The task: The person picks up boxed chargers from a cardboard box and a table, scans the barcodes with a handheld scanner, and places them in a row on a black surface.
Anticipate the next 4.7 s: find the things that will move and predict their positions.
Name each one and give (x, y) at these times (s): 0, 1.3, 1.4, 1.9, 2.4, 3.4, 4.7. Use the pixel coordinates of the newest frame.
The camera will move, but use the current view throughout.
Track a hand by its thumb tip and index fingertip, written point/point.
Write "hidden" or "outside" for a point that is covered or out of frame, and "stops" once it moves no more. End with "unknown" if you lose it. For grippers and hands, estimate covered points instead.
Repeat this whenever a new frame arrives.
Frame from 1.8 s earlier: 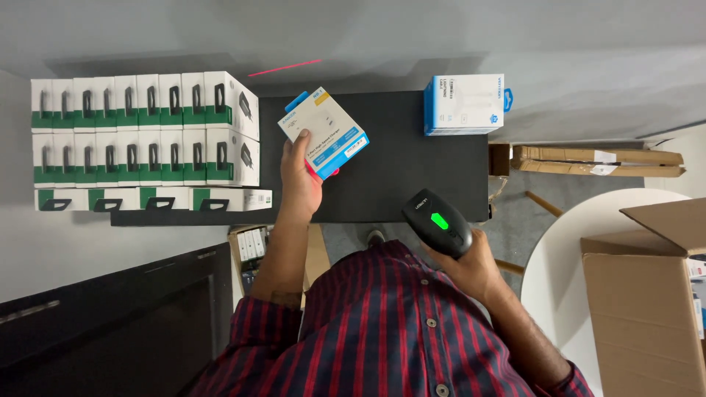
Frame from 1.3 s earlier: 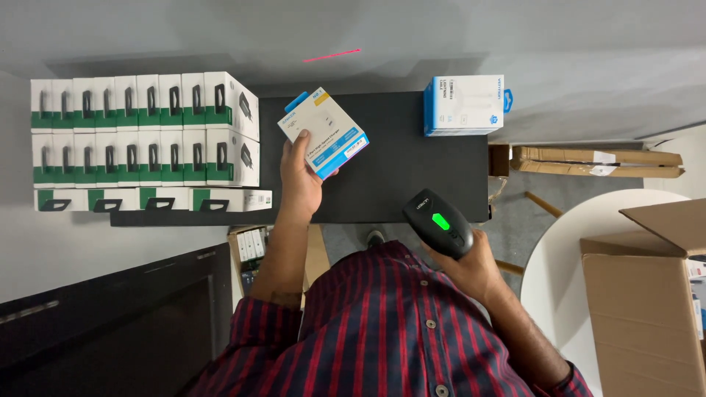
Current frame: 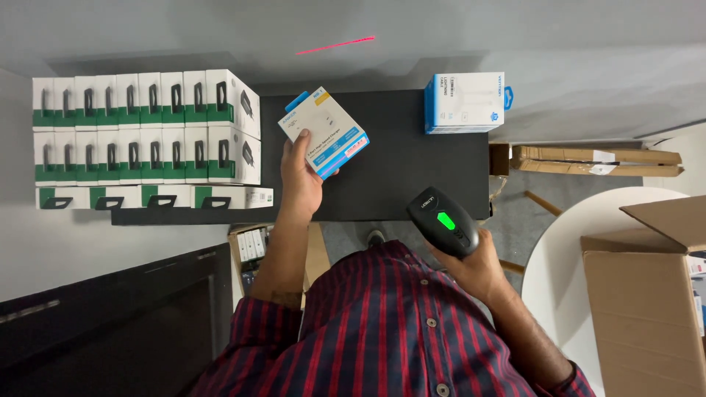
right hand: (424, 246)/(447, 251) (425, 244)/(447, 249) (424, 245)/(448, 252) (422, 247)/(449, 252) (427, 245)/(451, 252) (421, 245)/(439, 243) (413, 242)/(437, 223)

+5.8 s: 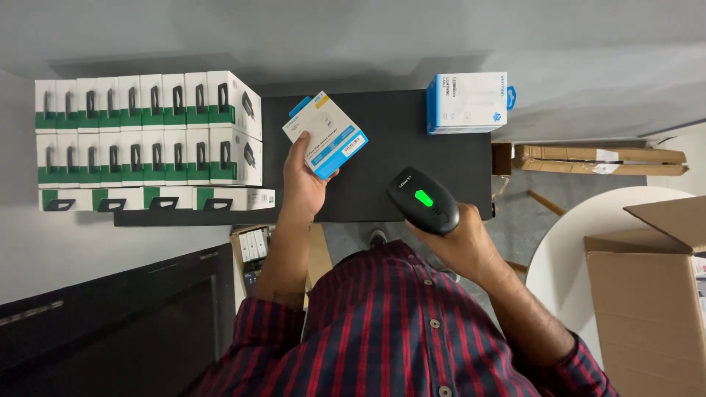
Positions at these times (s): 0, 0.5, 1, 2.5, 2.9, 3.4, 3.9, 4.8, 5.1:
white and blue Anker charger box: (325, 135) (322, 134) (332, 133) (369, 112) (369, 112) (323, 124) (294, 124) (267, 109) (264, 106)
black handheld barcode scanner: (422, 200) (423, 198) (403, 192) (394, 188) (394, 188) (388, 185) stops
left hand: (303, 128)/(314, 139) (302, 128)/(310, 140) (316, 133)/(309, 129) (378, 136)/(349, 108) (380, 136)/(350, 105) (339, 144)/(322, 128) (314, 148)/(288, 128) (301, 138)/(270, 145) (295, 134)/(269, 143)
right hand: (414, 234)/(434, 234) (416, 233)/(432, 234) (412, 217)/(415, 192) (404, 211)/(404, 176) (405, 211)/(405, 175) (364, 179)/(378, 132) (311, 161)/(302, 105) (283, 135)/(277, 89) (279, 125)/(277, 85)

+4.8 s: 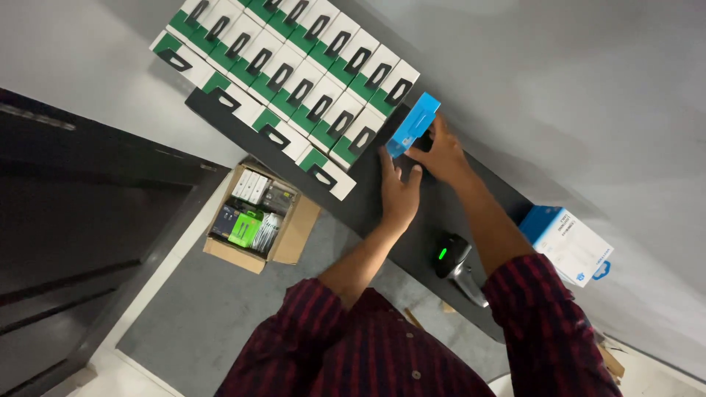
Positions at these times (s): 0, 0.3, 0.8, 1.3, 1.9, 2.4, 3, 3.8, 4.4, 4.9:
white and blue Anker charger box: (413, 125) (411, 119) (407, 114) (405, 115) (396, 117) stops
left hand: (418, 169)/(382, 149) (415, 161)/(381, 145) (415, 156)/(380, 141) (412, 156)/(377, 142) (438, 244)/(441, 222) outside outside outside outside outside
right hand: (402, 152)/(426, 111) (403, 140)/(428, 106) (400, 136)/(422, 95) (399, 137)/(413, 102) (491, 260)/(508, 231) outside outside outside outside outside

